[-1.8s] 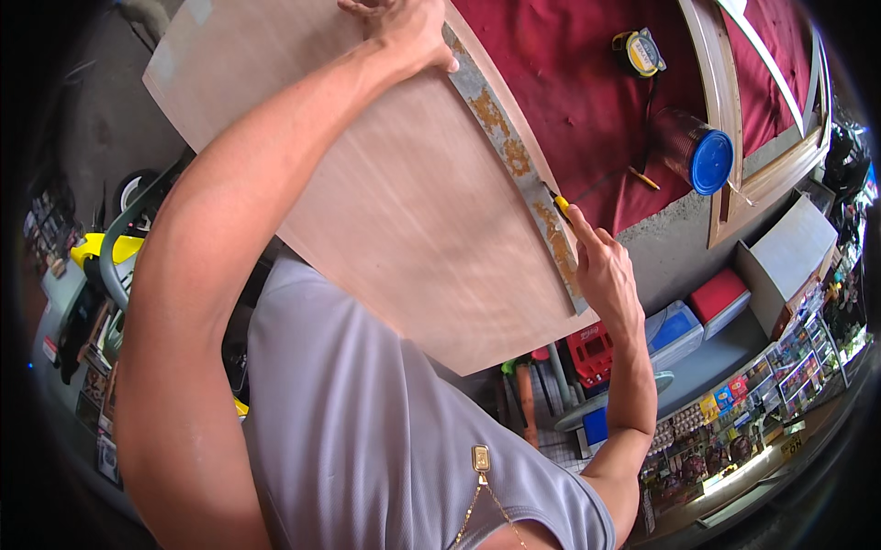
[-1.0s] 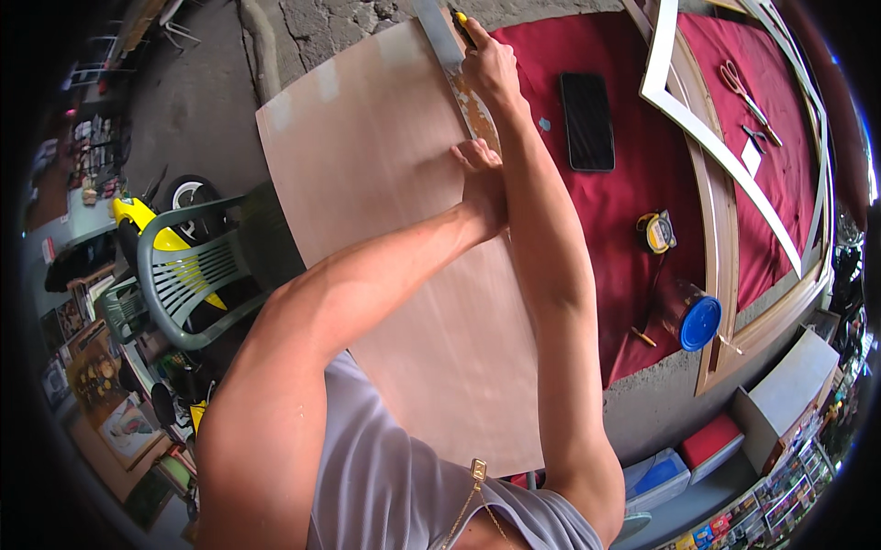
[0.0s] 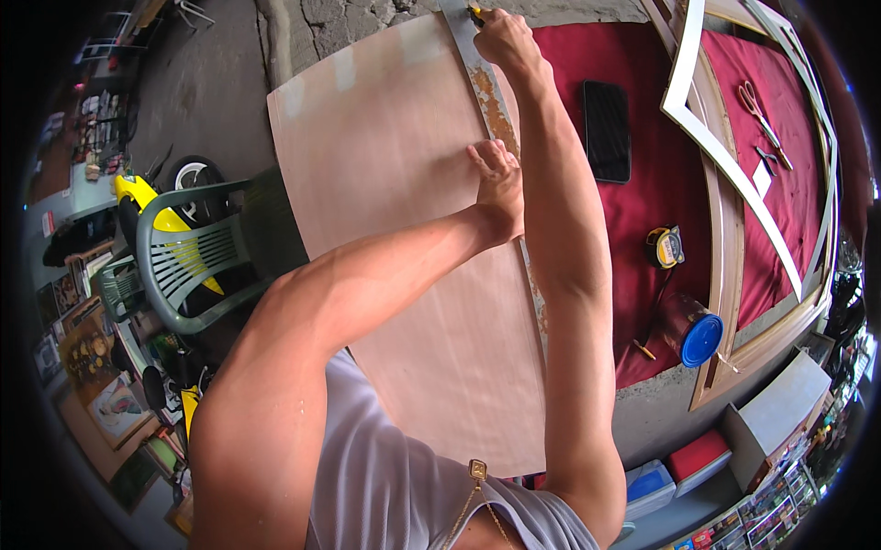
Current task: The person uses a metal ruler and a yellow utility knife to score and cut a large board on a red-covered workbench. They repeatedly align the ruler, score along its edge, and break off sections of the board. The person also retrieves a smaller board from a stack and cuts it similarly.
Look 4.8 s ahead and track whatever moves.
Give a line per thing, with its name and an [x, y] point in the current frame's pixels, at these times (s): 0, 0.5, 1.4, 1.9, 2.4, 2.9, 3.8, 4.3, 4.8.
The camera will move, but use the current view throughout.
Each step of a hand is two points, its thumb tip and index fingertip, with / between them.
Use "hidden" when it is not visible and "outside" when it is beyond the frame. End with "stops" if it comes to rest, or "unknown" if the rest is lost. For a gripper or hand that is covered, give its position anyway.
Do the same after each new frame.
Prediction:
yellow utility knife: [478, 15] [497, 61] [541, 182] [558, 266] [567, 322] [571, 355] [514, 48] [482, 16] [484, 19]
left hand: [520, 214]/[515, 160] [519, 225]/[522, 180] [517, 232]/[510, 160] [516, 231]/[511, 172] [517, 229]/[509, 165] [517, 230]/[510, 176] [518, 223]/[512, 175] [530, 207]/[521, 160] [516, 215]/[516, 170]
right hand: [485, 26]/[479, 20] [511, 85]/[495, 55] [560, 218]/[547, 180] [571, 305]/[569, 268] [576, 362]/[577, 327] [577, 391]/[581, 355] [519, 79]/[525, 46] [493, 37]/[483, 8] [497, 34]/[478, 9]

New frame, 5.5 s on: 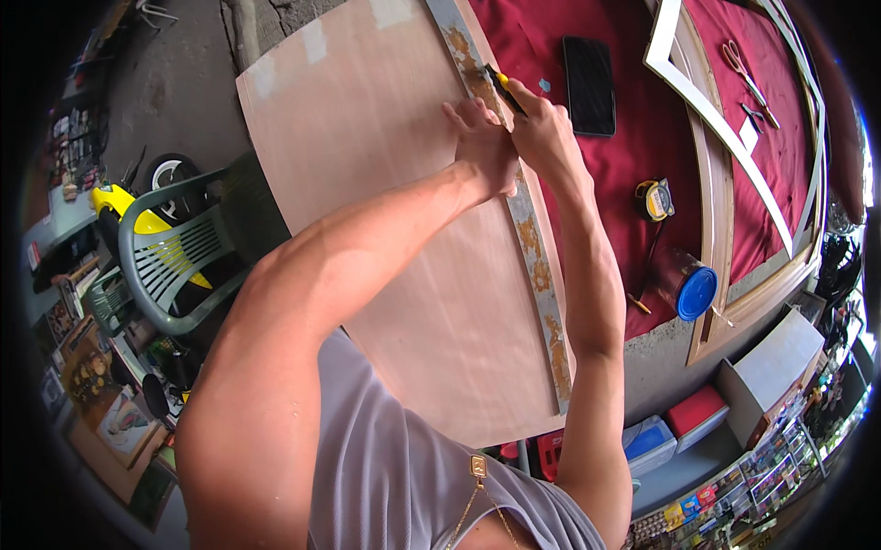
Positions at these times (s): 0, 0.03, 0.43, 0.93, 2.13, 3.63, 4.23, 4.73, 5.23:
yellow utility knife: [505, 85] [508, 90] [532, 163] [550, 237] [602, 274] outside [490, 48] [521, 134] [542, 210]
left hand: [498, 185]/[505, 125] [498, 185]/[502, 128] [501, 181]/[497, 126] [500, 178]/[480, 133] [500, 177]/[485, 130] [503, 175]/[495, 114] [503, 180]/[503, 116] [500, 180]/[488, 119] [502, 181]/[483, 111]
right hand: [517, 113]/[506, 77] [519, 120]/[510, 85] [551, 202]/[539, 162] [565, 280]/[561, 242] [606, 311]/[610, 272] outside [488, 75]/[489, 46] [511, 174]/[525, 131] [552, 248]/[545, 208]

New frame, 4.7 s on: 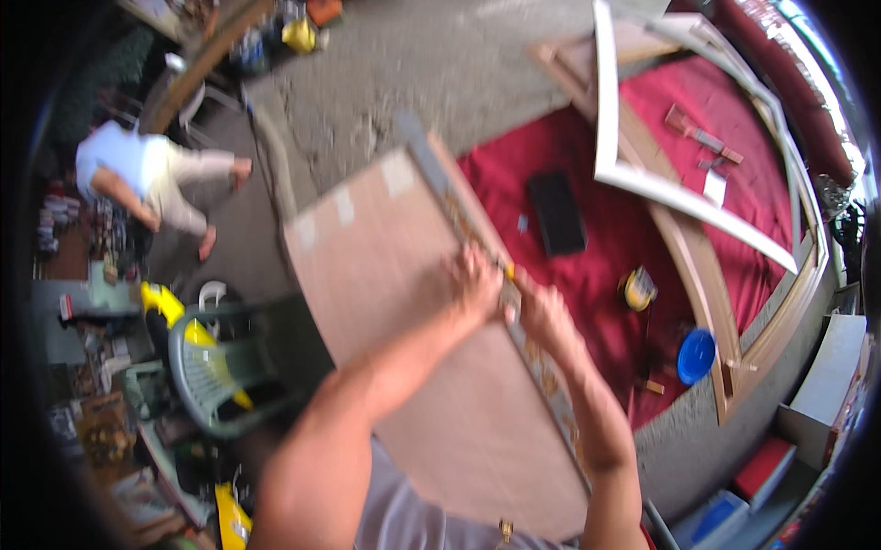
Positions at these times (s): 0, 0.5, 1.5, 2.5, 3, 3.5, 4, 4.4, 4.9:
yellow utility knife: [512, 272] [541, 331] [586, 425] outside [607, 533] [629, 496] [651, 447] [590, 371] [531, 283]
long rusty metal ruler: [512, 316] [512, 316] [512, 316] [537, 376] [486, 385] [457, 415] [425, 447] [417, 421] [417, 421]
left hand: [506, 314]/[489, 264] [508, 314]/[483, 258] [504, 307]/[488, 266] [538, 376]/[541, 351] [497, 373]/[481, 357] [475, 406]/[460, 411] [440, 451]/[426, 455] [485, 426]/[450, 416] [533, 381]/[508, 364]
right hand: [509, 307]/[515, 269] [555, 361]/[544, 329] [597, 452]/[593, 425] outside [594, 536]/[596, 538] [617, 503]/[626, 499] [641, 457]/[648, 435] [580, 361]/[585, 353] [507, 257]/[512, 258]

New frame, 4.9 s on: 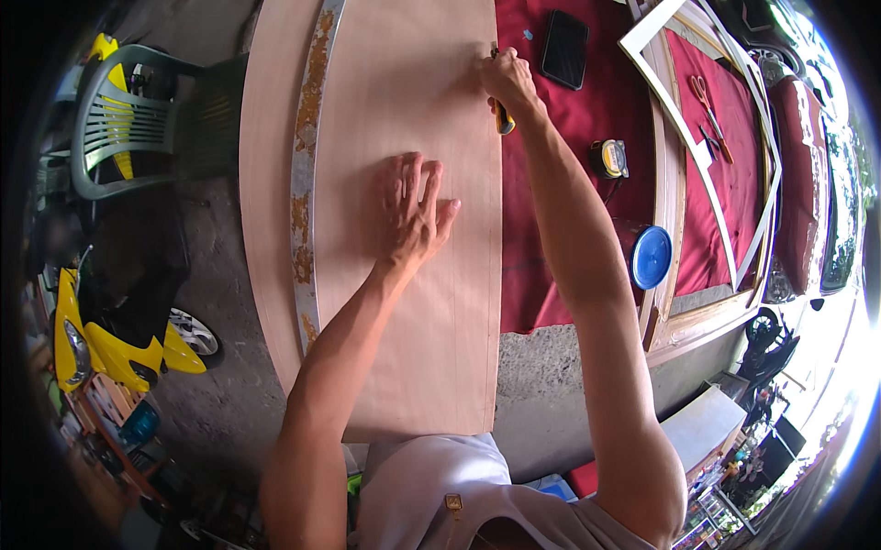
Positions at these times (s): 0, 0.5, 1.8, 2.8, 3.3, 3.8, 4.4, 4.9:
yellow utility knife: [501, 102] [503, 100] [505, 214] [488, 368] [477, 423] [493, 435] [489, 406] [476, 391]
left hand: [454, 203]/[437, 164] [454, 206]/[438, 165] [453, 195]/[436, 160] [442, 172]/[428, 141] [429, 161]/[414, 129] [417, 152]/[408, 122] [418, 150]/[406, 120] [389, 168]/[368, 137]
right hand: [493, 59]/[494, 70] [485, 43]/[496, 64] [481, 166]/[497, 172] [484, 378]/[495, 376] [474, 436]/[482, 433] [485, 438]/[491, 438] [475, 402]/[483, 399] [457, 395]/[474, 381]

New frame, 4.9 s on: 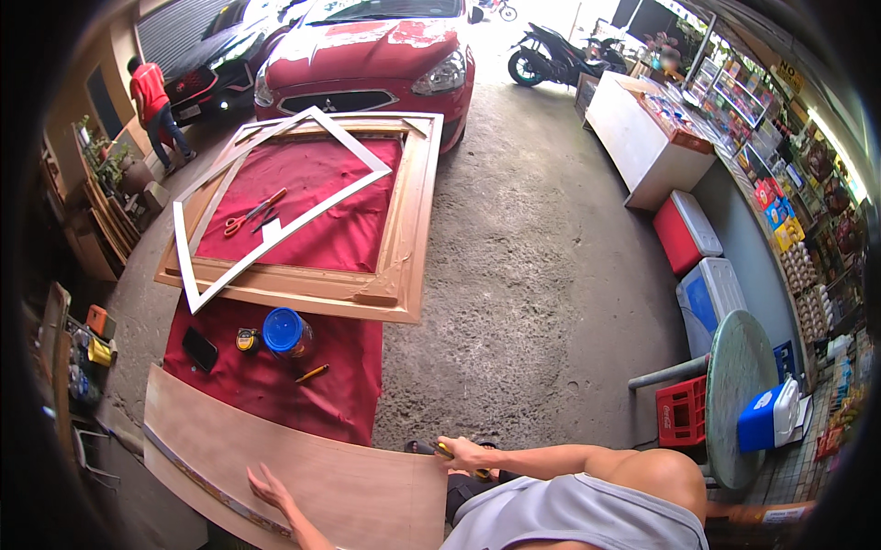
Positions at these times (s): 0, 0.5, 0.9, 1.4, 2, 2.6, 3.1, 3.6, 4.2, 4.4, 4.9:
yellow utility knife: [447, 450] [437, 449] [423, 445] [424, 448] [432, 436] [404, 431] [348, 422] [243, 405] [234, 398] stops
large plywood board: [262, 470] [262, 470] [262, 470] [262, 470] [286, 483] stops
left hand: [262, 467]/[247, 470] [313, 499]/[306, 512] [312, 490]/[308, 504] [311, 486]/[312, 503] outside outside [275, 483]/[257, 494] [276, 449]/[254, 455] stops
right hand: [443, 468]/[439, 449] [431, 464]/[424, 440] [427, 462]/[414, 435] [431, 464]/[417, 442] [436, 460]/[427, 444] [404, 448]/[399, 436] [339, 428]/[343, 424] [220, 403]/[230, 398] [210, 399]/[220, 393] stops

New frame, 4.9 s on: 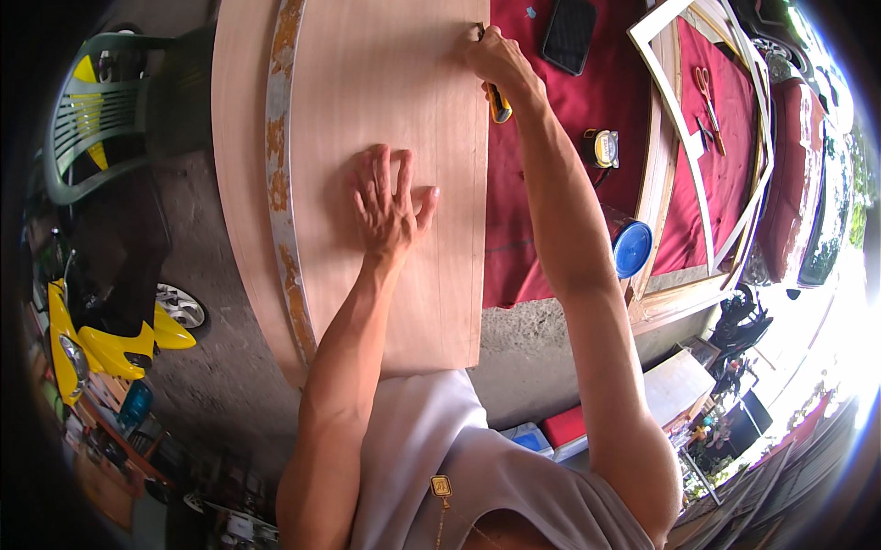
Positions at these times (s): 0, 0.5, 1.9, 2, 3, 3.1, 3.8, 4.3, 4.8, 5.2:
yellow utility knife: [493, 88] [493, 105] [473, 259] [473, 264] [461, 400] [460, 407] [498, 146] [491, 29] [494, 25] [497, 23]
left hand: [431, 192]/[408, 152] [431, 191]/[407, 150] [428, 182]/[403, 147] [428, 180]/[403, 145] [419, 152]/[388, 115] [418, 154]/[387, 118] [430, 180]/[403, 142] [434, 191]/[409, 150] stops
right hand: [464, 39]/[487, 46] [466, 63]/[488, 62] [469, 267]/[481, 266] [469, 272]/[480, 270] [453, 391]/[462, 388] [456, 403]/[464, 401] [490, 112]/[497, 126] outside/[483, 1] outside/[481, 2] outside/[481, 5]

